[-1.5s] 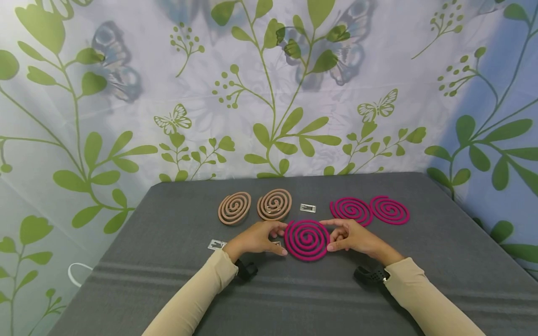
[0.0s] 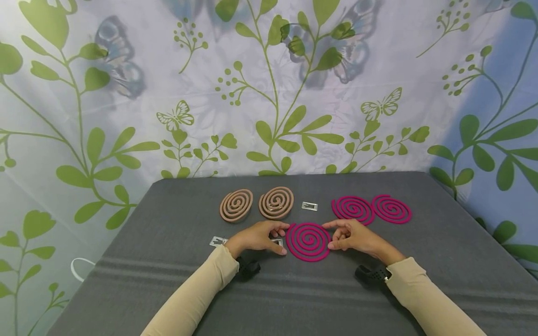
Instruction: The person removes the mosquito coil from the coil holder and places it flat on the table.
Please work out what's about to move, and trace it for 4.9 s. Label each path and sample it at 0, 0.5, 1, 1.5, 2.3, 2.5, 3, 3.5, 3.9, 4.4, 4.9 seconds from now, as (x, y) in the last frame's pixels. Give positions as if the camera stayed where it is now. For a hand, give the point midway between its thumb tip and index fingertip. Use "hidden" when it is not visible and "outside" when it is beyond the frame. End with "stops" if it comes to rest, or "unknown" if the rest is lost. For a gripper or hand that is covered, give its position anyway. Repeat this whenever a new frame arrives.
tan mosquito coil: (277, 203) (277, 203) (277, 203) (277, 203) (277, 203) (277, 203) (275, 202) (276, 202) (276, 200) (275, 194) (284, 195)
left hand: (291, 241) (291, 234) (281, 211) (275, 196) (267, 202) (267, 204) (267, 207) (263, 207) (263, 205) (265, 195) (270, 192)
right hand: (330, 237) (329, 233) (327, 228) (319, 216) (300, 200) (297, 199) (292, 199) (294, 202) (294, 199) (295, 195) (304, 194)

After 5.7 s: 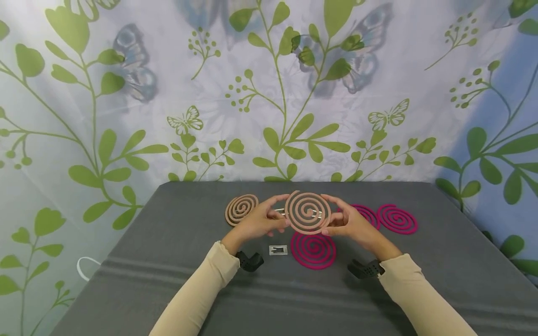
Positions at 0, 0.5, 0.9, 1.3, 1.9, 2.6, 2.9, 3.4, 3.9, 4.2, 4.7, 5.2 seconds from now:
tan mosquito coil: (308, 212) (321, 222) (332, 232) (342, 240) (360, 242) (363, 250) (362, 252) (361, 251) stops
left hand: (293, 209) (309, 220) (321, 232) (331, 239) (348, 242) (348, 251) (347, 254) (346, 254) (346, 255) (346, 252) stops
right hand: (325, 213) (338, 223) (350, 232) (362, 240) (379, 242) (383, 247) (384, 248) (383, 247) (383, 250) (382, 248) (383, 245) (383, 243)

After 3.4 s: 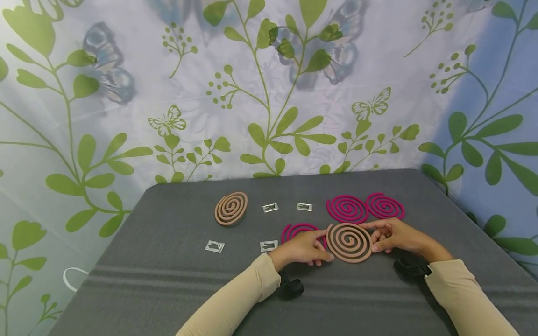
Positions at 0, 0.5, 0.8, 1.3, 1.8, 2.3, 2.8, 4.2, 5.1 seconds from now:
left hand: (335, 246) (335, 246) (335, 244) (334, 242) (333, 242) (326, 243) (308, 235) (230, 187) (208, 198)
right hand: (370, 236) (371, 239) (370, 237) (371, 234) (371, 232) (367, 226) (353, 224) (301, 212) (276, 212)

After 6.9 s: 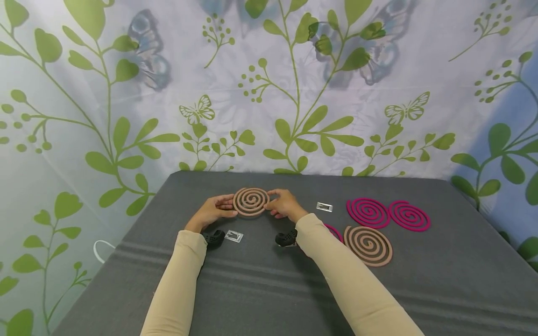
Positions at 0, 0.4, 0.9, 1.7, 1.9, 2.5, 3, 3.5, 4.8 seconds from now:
tan mosquito coil: (251, 201) (251, 197) (256, 191) (270, 187) (275, 187) (294, 194) (314, 205) (334, 214) (393, 235)
left hand: (239, 204) (239, 201) (244, 193) (256, 186) (261, 186) (280, 192) (301, 204) (322, 213) (378, 234)
right hand: (269, 200) (269, 198) (275, 191) (291, 187) (297, 188) (316, 194) (335, 204) (356, 212) (417, 232)

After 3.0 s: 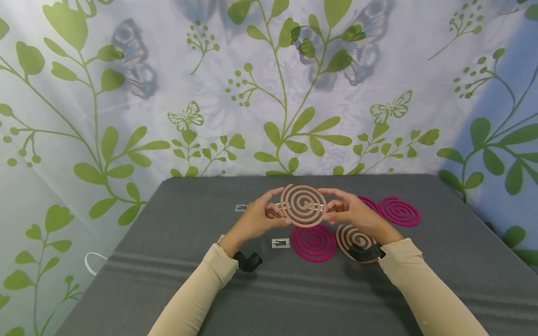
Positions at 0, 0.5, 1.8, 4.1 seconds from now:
tan mosquito coil: (303, 205) (324, 213) (382, 231) (413, 247)
left hand: (291, 205) (312, 213) (367, 231) (400, 250)
right hand: (325, 203) (346, 210) (404, 227) unknown

